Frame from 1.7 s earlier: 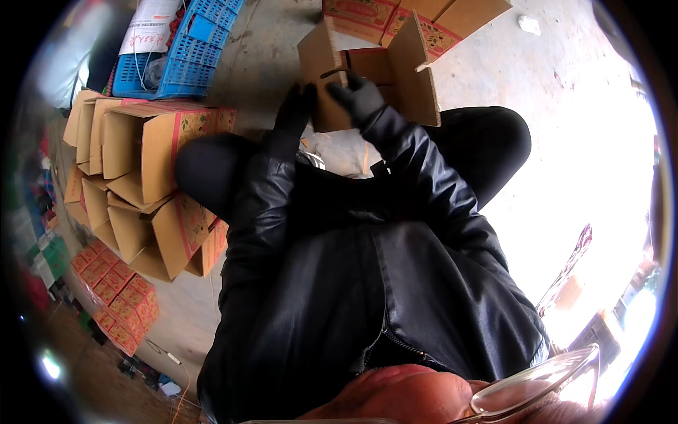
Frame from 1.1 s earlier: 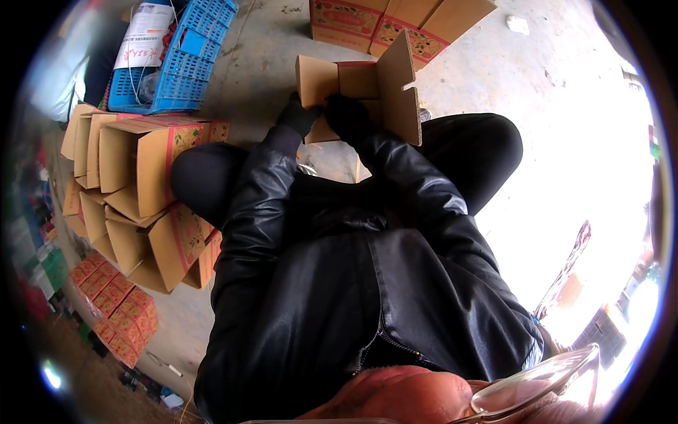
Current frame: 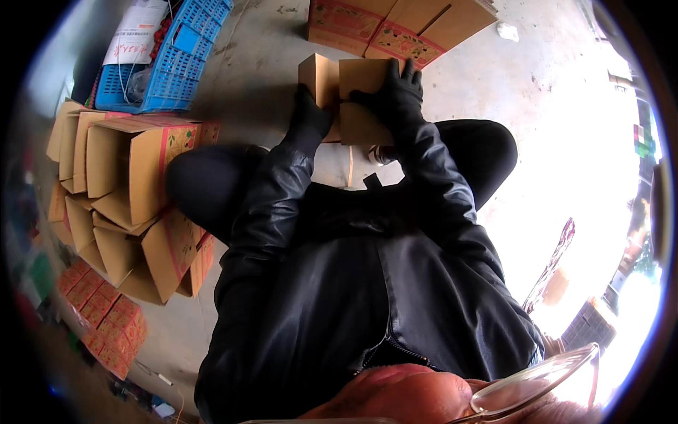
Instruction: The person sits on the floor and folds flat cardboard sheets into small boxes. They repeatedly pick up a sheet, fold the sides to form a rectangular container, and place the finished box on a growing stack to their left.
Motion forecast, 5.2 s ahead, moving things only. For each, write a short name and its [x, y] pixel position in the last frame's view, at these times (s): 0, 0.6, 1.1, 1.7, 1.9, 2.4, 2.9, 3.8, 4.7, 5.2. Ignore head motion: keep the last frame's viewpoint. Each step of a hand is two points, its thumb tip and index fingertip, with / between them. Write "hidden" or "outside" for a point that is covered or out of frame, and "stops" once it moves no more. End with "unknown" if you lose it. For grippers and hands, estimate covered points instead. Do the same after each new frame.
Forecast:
cardboard box with red print: [350, 99] [348, 95] [345, 86] [337, 96] [341, 94] [342, 105] [345, 103] [337, 96] [353, 126] [354, 131]
left hand: [332, 105]/[304, 84] [342, 100]/[323, 76] [346, 97]/[325, 77] [331, 85]/[321, 74] [334, 86]/[325, 73] [327, 95]/[305, 72] [314, 75]/[314, 76] [295, 115]/[287, 114] [313, 126]/[304, 130] [310, 135]/[307, 136]
right hand: [363, 95]/[399, 58] [366, 89]/[391, 65] [358, 79]/[375, 66] [352, 83]/[370, 71] [339, 85]/[360, 69] [340, 117]/[353, 80] [372, 67]/[384, 73] [349, 96]/[349, 76] [334, 113]/[335, 101] [338, 126]/[336, 116]

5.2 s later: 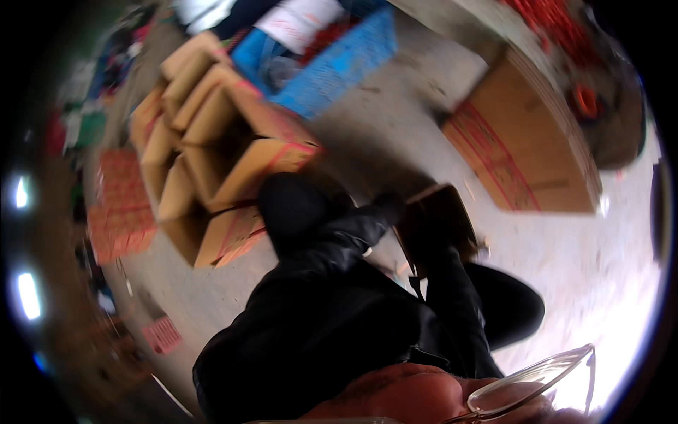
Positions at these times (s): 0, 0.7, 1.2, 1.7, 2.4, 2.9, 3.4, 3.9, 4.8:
cardboard box with red print: [434, 228] [344, 37] [99, 196] [136, 227] [155, 206] [152, 217] [148, 233] stops
cardboard box with red print: [514, 143] [514, 143] [514, 143] [514, 143] [514, 143] [514, 143] [510, 158] [494, 173] [461, 186]
left hand: [399, 211]/[396, 209] [285, 101]/[288, 99] [102, 224]/[104, 217] [157, 246]/[148, 248] [151, 189]/[148, 184] [141, 152]/[147, 140] [367, 158]/[372, 148] [401, 153]/[394, 124] [399, 175]/[394, 165]
right hand: [425, 220]/[429, 210] [594, 231]/[594, 218] [547, 243]/[545, 247] [540, 228]/[540, 233] [548, 208]/[576, 195] [548, 188]/[572, 170] [547, 204]/[557, 197] [514, 221]/[524, 217] [470, 238]/[487, 236]

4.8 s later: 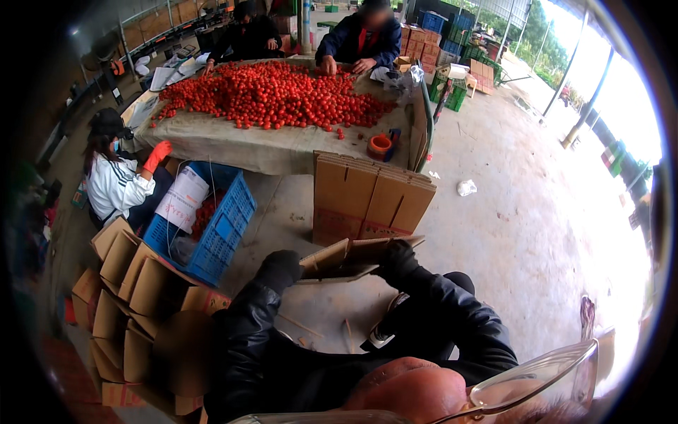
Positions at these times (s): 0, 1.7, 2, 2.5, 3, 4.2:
cardboard box with red print: [350, 261] [331, 300] [332, 298] [340, 291] [341, 282] [344, 292]
left hand: [300, 268]/[293, 265] [314, 311]/[312, 289] [312, 307]/[311, 293] [315, 300]/[313, 290] [326, 281]/[320, 274] [300, 263]/[296, 250]
right hand: [373, 273]/[382, 263] [327, 326]/[325, 318] [322, 326]/[323, 320] [323, 311]/[326, 303] [316, 295]/[319, 275] [325, 312]/[323, 297]

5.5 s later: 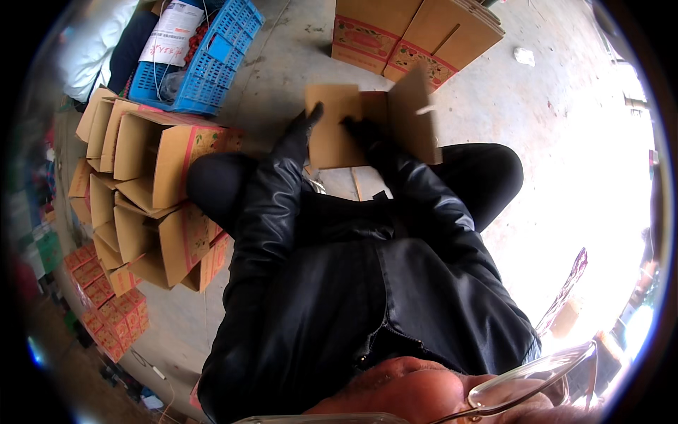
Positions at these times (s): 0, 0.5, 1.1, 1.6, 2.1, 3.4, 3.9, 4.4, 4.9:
cardboard box with red print: [369, 125] [355, 126] [356, 125] [345, 127] [346, 126] [341, 132] [343, 113] [343, 161] [352, 160]
left hand: [314, 111]/[320, 113] [325, 129]/[309, 114] [335, 132]/[304, 114] [333, 130]/[303, 111] [339, 128]/[310, 108] [333, 134]/[307, 114] [304, 132]/[301, 141] [313, 144]/[305, 142] [316, 143]/[313, 147]
right hand: [338, 127]/[341, 126] [330, 136]/[335, 132] [391, 101]/[406, 71] [354, 127]/[377, 86] [363, 122]/[387, 92] [345, 143]/[352, 103] [386, 154]/[386, 148] [353, 150]/[354, 146] [353, 168]/[354, 160]

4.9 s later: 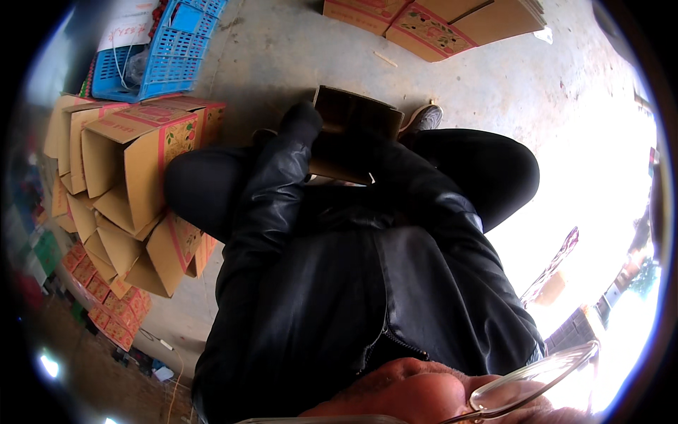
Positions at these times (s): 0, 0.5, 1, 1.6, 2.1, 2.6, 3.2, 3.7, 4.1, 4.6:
cardboard box with red print: [355, 132] [357, 133] [357, 132] [324, 74] [105, 397] [157, 325] [178, 290] [172, 341] stops
cardboard box with red print: [424, 21] [424, 21] [424, 21] [424, 21] [424, 21] [424, 21] [424, 21] [441, 4] [414, 27] [398, 59]
left hand: [314, 111]/[310, 114] [317, 120]/[315, 123] [328, 110]/[315, 94] [327, 120]/[326, 117] [104, 375]/[95, 374] [168, 325]/[156, 325] [144, 304]/[131, 302] [165, 197]/[150, 176] [284, 92]/[251, 53] [320, 17]/[282, 11]
right hand: [354, 140]/[356, 131] [357, 141]/[358, 132] [350, 137]/[350, 126] [335, 89]/[322, 71] [465, 13]/outside [471, 24]/[470, 17] [480, 11]/outside [490, 18]/outside [483, 50]/[494, 52] [450, 102]/[452, 92]

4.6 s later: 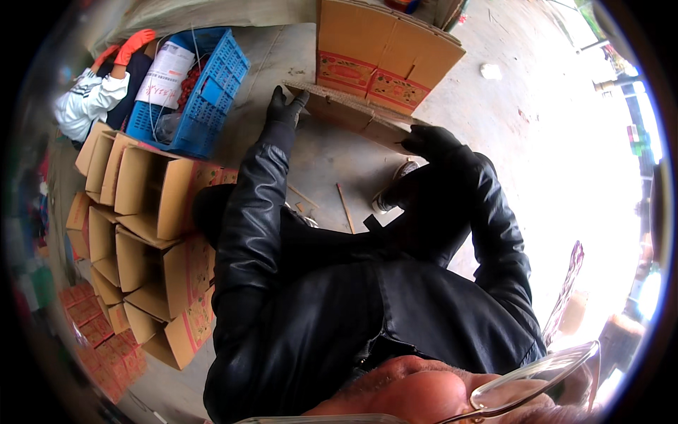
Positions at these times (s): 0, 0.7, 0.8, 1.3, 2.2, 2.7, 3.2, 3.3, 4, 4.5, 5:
cardboard box with red print: [355, 117] [357, 119] [360, 117] [351, 145] [348, 136] [341, 142] [350, 144] [344, 149] [325, 148] [327, 158] [322, 151]
flat cardboard sheet with red print: [379, 61] [366, 75] [360, 76] [375, 76] [395, 72] stops
left hand: [298, 93]/[271, 94] [299, 109]/[286, 103] [304, 120]/[292, 113] [271, 118]/[267, 120] [284, 118]/[267, 112] [278, 114]/[268, 107] [290, 157]/[290, 126] [294, 166]/[291, 131] [287, 119]/[282, 107] [301, 147]/[301, 131] [308, 154]/[308, 143]
right hand: [399, 136]/[401, 132] [414, 83]/[418, 74] [414, 78]/[419, 76] [428, 52]/[439, 45] [403, 141]/[399, 136] [395, 153]/[392, 149] [395, 112]/[392, 111] [382, 109]/[381, 108] [355, 122]/[353, 117] [361, 120]/[366, 115] [332, 178]/[335, 156]

